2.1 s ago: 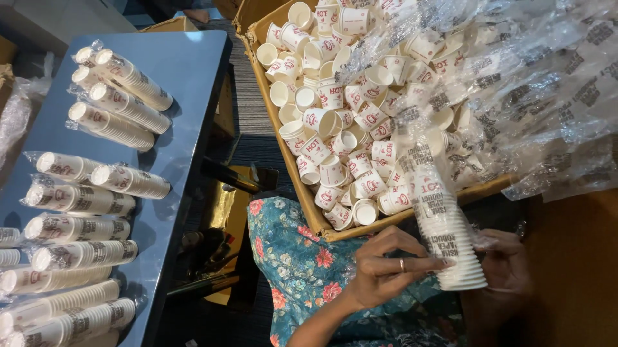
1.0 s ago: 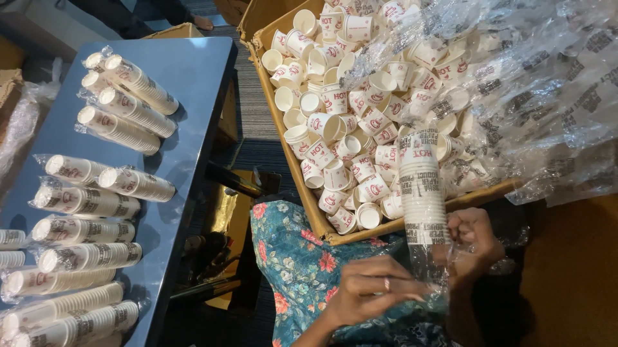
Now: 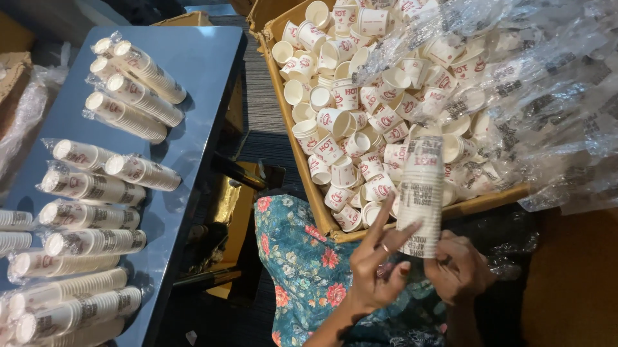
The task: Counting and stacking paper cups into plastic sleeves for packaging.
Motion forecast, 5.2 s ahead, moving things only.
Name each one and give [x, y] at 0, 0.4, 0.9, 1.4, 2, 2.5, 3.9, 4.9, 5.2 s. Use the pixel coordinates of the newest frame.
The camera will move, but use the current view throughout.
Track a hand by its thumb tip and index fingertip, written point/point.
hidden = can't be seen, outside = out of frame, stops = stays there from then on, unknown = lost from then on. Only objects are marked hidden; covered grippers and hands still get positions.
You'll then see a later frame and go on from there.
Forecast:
sleeved stack of paper cups: [421, 196] [321, 216] [164, 176] [170, 163] [239, 179] [239, 179] [239, 179] hidden hidden
stack of white HOT paper cups: hidden hidden hidden hidden hidden [376, 199] [393, 205] [365, 199] [366, 200]
white HOT paper cup: hidden hidden hidden hidden hidden hidden hidden [425, 133] [431, 146]
left hand: [408, 252]/[409, 218] [353, 235]/[331, 207] [199, 181]/[166, 178] [208, 166]/[177, 172] [364, 212]/[362, 204] [358, 230]/[359, 220] [393, 216]/[389, 187] [382, 199]/[375, 186] [381, 198]/[377, 187]
right hand: [428, 236]/[441, 240] [420, 257]/[430, 245] unknown

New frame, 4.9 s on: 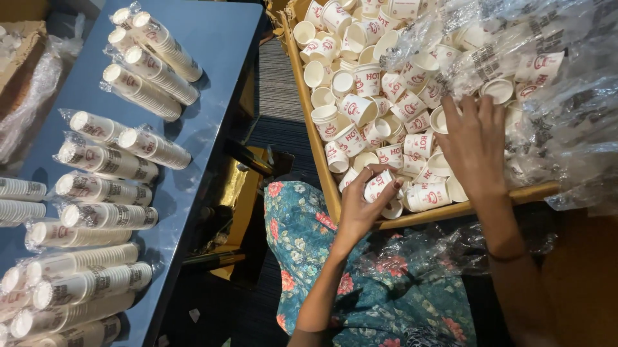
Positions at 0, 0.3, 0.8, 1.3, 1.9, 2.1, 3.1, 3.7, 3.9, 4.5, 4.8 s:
stack of white HOT paper cups: [380, 186] [380, 187] [397, 194] [389, 193] [403, 192] [404, 199] [388, 193] [387, 194] [387, 194] [403, 210] [393, 202]
white HOT paper cup: [444, 120] [452, 131] [414, 190] hidden hidden hidden hidden hidden hidden hidden hidden
white HOT paper cup: hidden hidden hidden [442, 167] [425, 186] hidden hidden hidden hidden hidden hidden
white HOT paper cup: hidden hidden hidden hidden hidden hidden [468, 172] [452, 145] [460, 159] [421, 210] hidden
left hand: [400, 185]/[392, 172] [398, 185]/[394, 173] [407, 202]/[404, 171] [409, 195]/[403, 177] [413, 200]/[408, 179] [416, 206]/[412, 183] [401, 192]/[404, 177] [404, 195]/[404, 180] [404, 195]/[403, 179] [413, 230]/[416, 185] [403, 208]/[412, 183]
right hand: [437, 135]/[450, 100] [452, 152]/[472, 113] [425, 211]/[423, 170] [435, 175]/[438, 148] [436, 176]/[436, 165] [421, 184]/[420, 175] [480, 164]/[484, 157] [479, 157]/[486, 148] [480, 153]/[480, 138] [435, 199]/[436, 188] [452, 177]/[457, 159]

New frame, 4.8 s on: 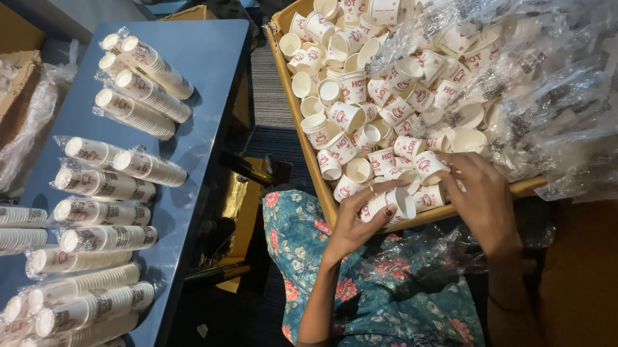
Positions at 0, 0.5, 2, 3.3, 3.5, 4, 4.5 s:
stack of white HOT paper cups: [384, 206] [392, 211] [380, 202] [381, 197] [383, 194] [395, 199] [393, 198]
white HOT paper cup: [431, 167] [406, 210] hidden hidden hidden hidden hidden
left hand: [394, 212]/[400, 186] [400, 226]/[391, 180] [397, 205]/[392, 181] [382, 196]/[378, 172] [391, 198]/[381, 162] [404, 204]/[405, 178] [400, 201]/[400, 174]
right hand: [441, 177]/[445, 158] [418, 195]/[409, 185] [396, 166]/[388, 149] [415, 160]/[415, 148] [433, 168]/[438, 151] [442, 173]/[438, 165] [490, 151]/[486, 138]

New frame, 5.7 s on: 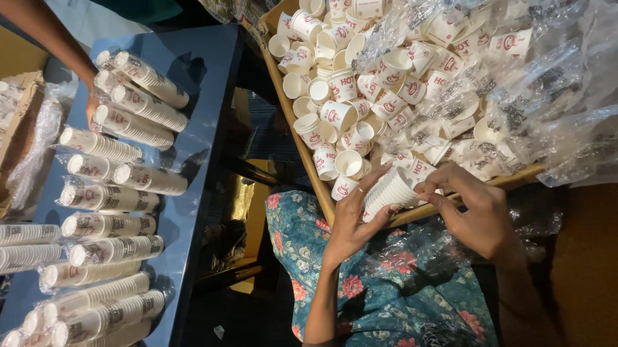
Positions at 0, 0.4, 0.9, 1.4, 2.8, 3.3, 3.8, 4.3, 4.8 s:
stack of white HOT paper cups: [388, 194] [388, 196] [386, 197] [387, 197] [419, 182] [455, 195] [428, 201] [434, 192] [425, 183]
white HOT paper cup: hidden hidden hidden hidden hidden [344, 172] [404, 207] hidden hidden
left hand: [393, 209]/[384, 166] [388, 204]/[388, 174] [387, 204]/[386, 173] [391, 213]/[385, 176] [417, 212]/[399, 167] [362, 184]/[334, 156] [415, 230]/[389, 183] [382, 186]/[374, 148] [337, 134]/[331, 115]
right hand: [428, 193]/[432, 185] [450, 159]/[457, 148] [456, 163]/[473, 138] [422, 197]/[417, 179] [413, 220]/[436, 173] [431, 219]/[464, 178] [420, 231]/[441, 196] [425, 221]/[451, 185] [417, 213]/[443, 178]

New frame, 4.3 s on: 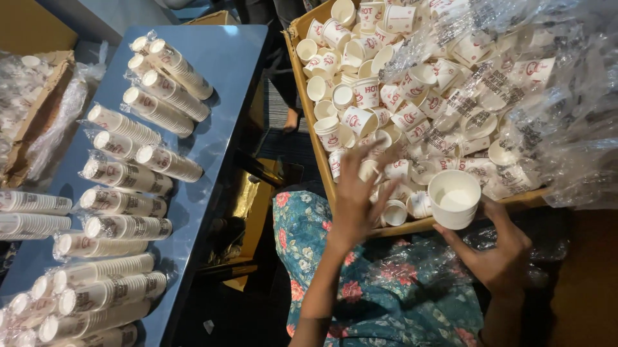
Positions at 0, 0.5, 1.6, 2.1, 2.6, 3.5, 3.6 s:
stack of white HOT paper cups: [454, 200] [446, 191] [445, 190] [445, 187] [445, 204] [444, 193] [446, 196]
white HOT paper cup: hidden hidden [382, 136] [418, 152] hidden hidden hidden
white HOT paper cup: hidden hidden hidden hidden hidden [335, 125] [342, 111]
left hand: [405, 186]/[403, 148] [365, 134]/[362, 115] [386, 155]/[375, 111] [413, 165]/[385, 117] [485, 195]/[506, 146] [366, 134]/[353, 128] [361, 134]/[357, 128]
right hand: [442, 228]/[473, 196] [434, 220]/[464, 188] [435, 219]/[462, 191] [435, 218]/[465, 188] [433, 223]/[460, 188] [438, 228]/[462, 194] [443, 234]/[465, 195]

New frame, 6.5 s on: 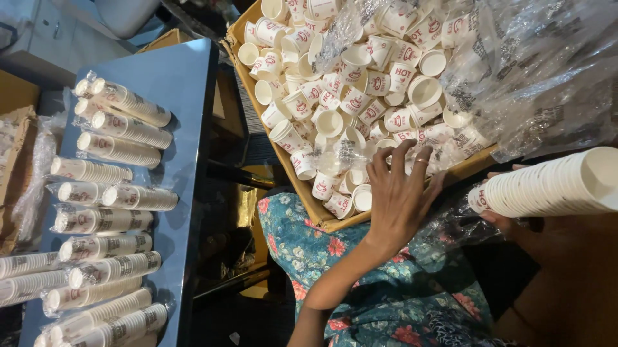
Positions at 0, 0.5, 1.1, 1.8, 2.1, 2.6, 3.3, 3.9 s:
stack of white HOT paper cups: hidden hidden [543, 197] [521, 195] [529, 206] [524, 210] [528, 204] [515, 213]
clear printed plastic sleeve: [362, 156] [366, 161] [377, 165] [382, 185] [390, 188] [392, 195] [395, 187] [385, 181]
left hand: [441, 176]/[427, 147] [445, 181]/[426, 158] [393, 187]/[387, 176] [418, 197]/[405, 168] [408, 185]/[398, 164] [401, 196]/[387, 191] [426, 208]/[405, 204] [410, 203]/[404, 195]

